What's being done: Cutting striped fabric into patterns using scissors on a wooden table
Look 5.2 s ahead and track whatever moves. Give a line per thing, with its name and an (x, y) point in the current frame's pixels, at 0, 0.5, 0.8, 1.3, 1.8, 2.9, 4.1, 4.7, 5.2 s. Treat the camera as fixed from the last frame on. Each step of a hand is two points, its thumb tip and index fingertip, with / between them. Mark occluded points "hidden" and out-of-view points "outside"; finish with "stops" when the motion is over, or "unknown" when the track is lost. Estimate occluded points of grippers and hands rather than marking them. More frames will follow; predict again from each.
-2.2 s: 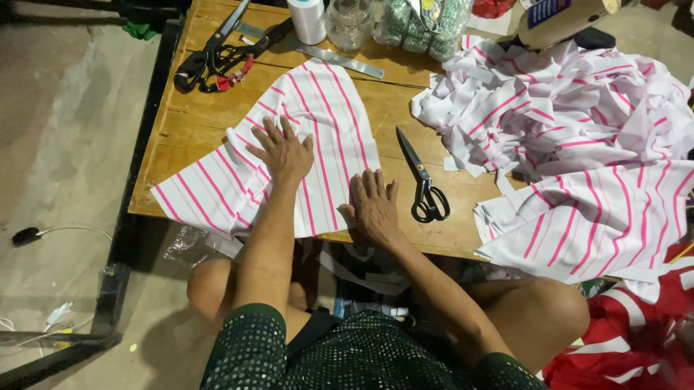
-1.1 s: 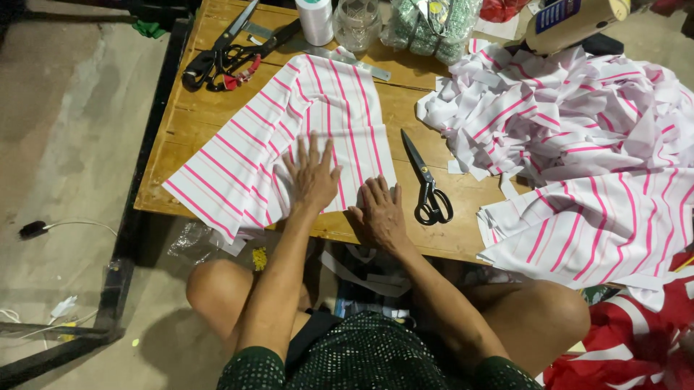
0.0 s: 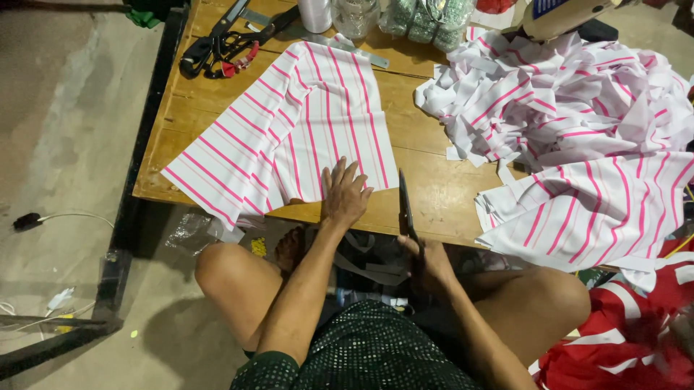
pink-striped white fabric panel: (295, 134) (295, 134) (295, 134) (295, 134) (295, 134) (296, 143) (292, 144) stops
black tailor scissors: (409, 220) (391, 237) (390, 235) (388, 233) (386, 232) (387, 223) (383, 204) (382, 195) (383, 189)
left hand: (370, 188)/(366, 178) (374, 192)/(371, 190) (374, 194)/(371, 191) (377, 196)/(372, 195) (377, 199)/(372, 198) (370, 185)/(352, 158) (370, 189)/(352, 161) (371, 191)/(353, 161) (375, 196)/(355, 167)
right hand: (394, 237)/(404, 252) (379, 263)/(390, 278) (375, 249)/(386, 264) (377, 251)/(388, 266) (374, 250)/(385, 265) (375, 238)/(383, 253) (374, 215)/(381, 228) (371, 205)/(378, 218) (371, 192)/(378, 208)

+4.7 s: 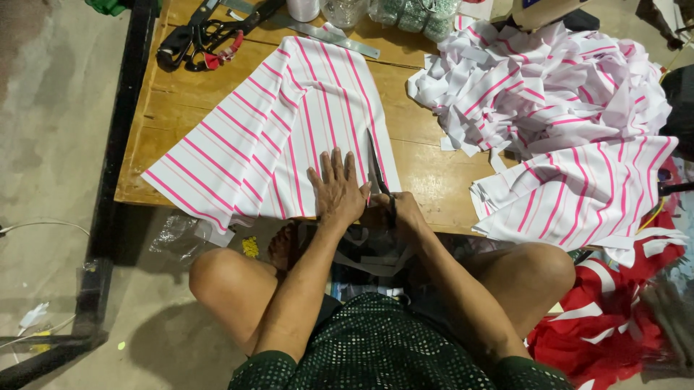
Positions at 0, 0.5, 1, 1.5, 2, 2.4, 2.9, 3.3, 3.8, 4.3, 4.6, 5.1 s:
pink-striped white fabric panel: (285, 139) (286, 142) (285, 143) (286, 149) (285, 147) (287, 149) (288, 148) (287, 148) (287, 148) (286, 149) (286, 150) (292, 158)
black tailor scissors: (383, 186) (382, 180) (384, 194) (385, 172) (383, 164) (382, 162) (378, 152) (375, 143) (372, 135) (368, 123) (378, 141) (393, 139)
left hand: (370, 183)/(350, 153) (374, 188)/(352, 159) (365, 161)/(346, 130) (366, 167)/(345, 134) (365, 169)/(345, 136) (366, 170)/(347, 136) (364, 172)/(346, 136) (361, 174)/(346, 136) (360, 175)/(346, 137) (361, 173)/(347, 138) (357, 173)/(349, 144) (353, 156)/(333, 119)
right hand: (370, 197)/(377, 210) (369, 184)/(377, 200) (375, 207)/(385, 220) (376, 186)/(387, 198) (377, 174)/(387, 189) (372, 159)/(383, 174) (369, 165)/(379, 176) (368, 153)/(377, 168) (361, 145)/(371, 156) (360, 135)/(370, 147) (367, 155)/(378, 169) (378, 164)/(390, 162)

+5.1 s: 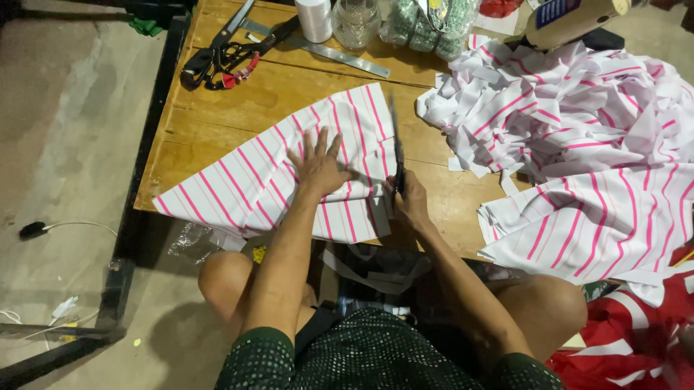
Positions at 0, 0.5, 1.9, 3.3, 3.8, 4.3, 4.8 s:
pink-striped white fabric panel: (298, 173) (312, 183) (308, 189) stops
black tailor scissors: (399, 157) (407, 180) (385, 172) (376, 154) (370, 147) (365, 143) (362, 137)
left hand: (356, 174)/(339, 137) (360, 191)/(325, 154) (353, 167)/(333, 133) (353, 167)/(332, 140) (352, 168)/(332, 140) stops
right hand: (382, 182)/(395, 180) (406, 206)/(412, 206) (382, 189)/(395, 198) (372, 169)/(383, 177) (366, 161)/(380, 170) (360, 158)/(375, 168) (358, 150)/(371, 162)

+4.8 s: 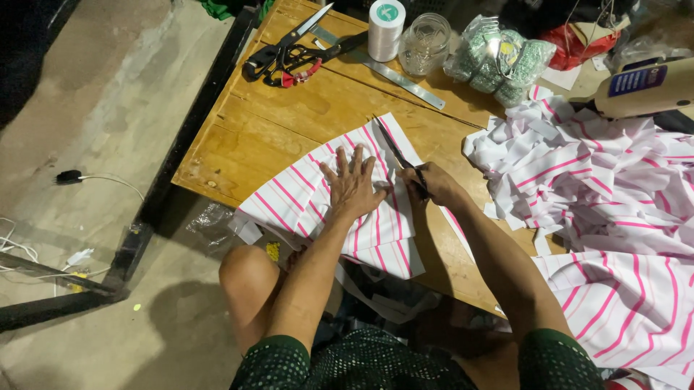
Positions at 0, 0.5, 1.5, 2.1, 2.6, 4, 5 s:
pink-striped white fabric panel: (337, 199) (338, 199) (333, 199) (332, 190) (332, 190) (330, 194) (322, 170)
black tailor scissors: (404, 163) (410, 164) (418, 227) (421, 233) (419, 232) (432, 207) (450, 189)
narrow striped fabric strip: (416, 160) (416, 160) (416, 160) (440, 185) (494, 176) hidden hidden
left hand: (384, 193)/(372, 159) (387, 191)/(372, 158) (377, 174)/(366, 154) (430, 184)/(423, 149) (498, 144)/(495, 135) (354, 168)/(331, 139) (338, 137)/(312, 112)
right hand: (397, 174)/(408, 188) (400, 178)/(413, 190) (444, 254)/(441, 243) (433, 249)/(434, 251) (422, 238)/(421, 241) (446, 237)/(447, 224) (465, 217)/(467, 205)

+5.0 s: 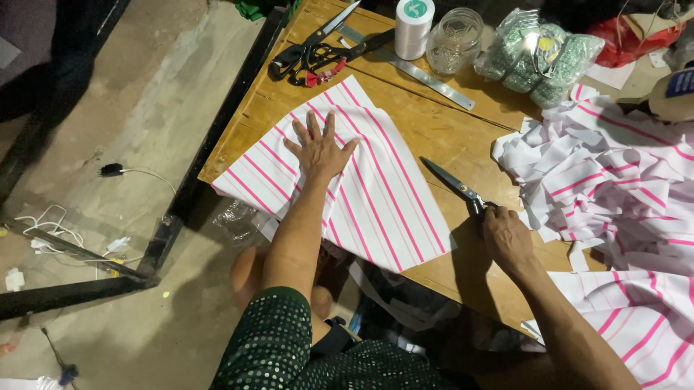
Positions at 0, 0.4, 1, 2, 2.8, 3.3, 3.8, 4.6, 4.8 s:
black tailor scissors: (470, 197) (468, 195) (468, 195) (468, 195) (466, 190) (474, 220) (496, 271) (494, 306) (489, 298)
left hand: (354, 141)/(330, 115) (356, 139)/(330, 114) (347, 122)/(328, 94) (394, 218)/(377, 175) (395, 253)/(392, 196) (395, 255)/(395, 195) (411, 253)/(400, 198) (422, 251)/(399, 199) (425, 251)/(399, 200)
right hand: (487, 227)/(490, 214) (433, 253)/(421, 236) (441, 238)/(432, 210) (413, 248)/(416, 223) (480, 221)/(485, 207) (483, 251)/(482, 242) (497, 295)/(511, 304) (489, 333)/(503, 341) (482, 320)/(495, 331)

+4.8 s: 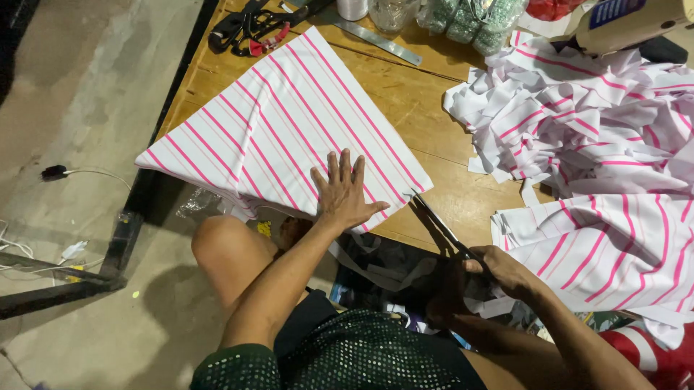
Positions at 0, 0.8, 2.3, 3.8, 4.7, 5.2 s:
black tailor scissors: (457, 244) (448, 231) (429, 215) (413, 196) (409, 195) (403, 180)
left hand: (390, 205)/(361, 159) (394, 209)/(362, 160) (393, 214)/(364, 162) (394, 223)/(372, 170) (388, 223)/(375, 172) (389, 225)/(375, 174)
right hand: (452, 264)/(466, 273) (442, 252)/(455, 266) (424, 234)/(438, 248) (409, 213)/(419, 223) (406, 214)/(419, 224) (400, 193)/(411, 205)

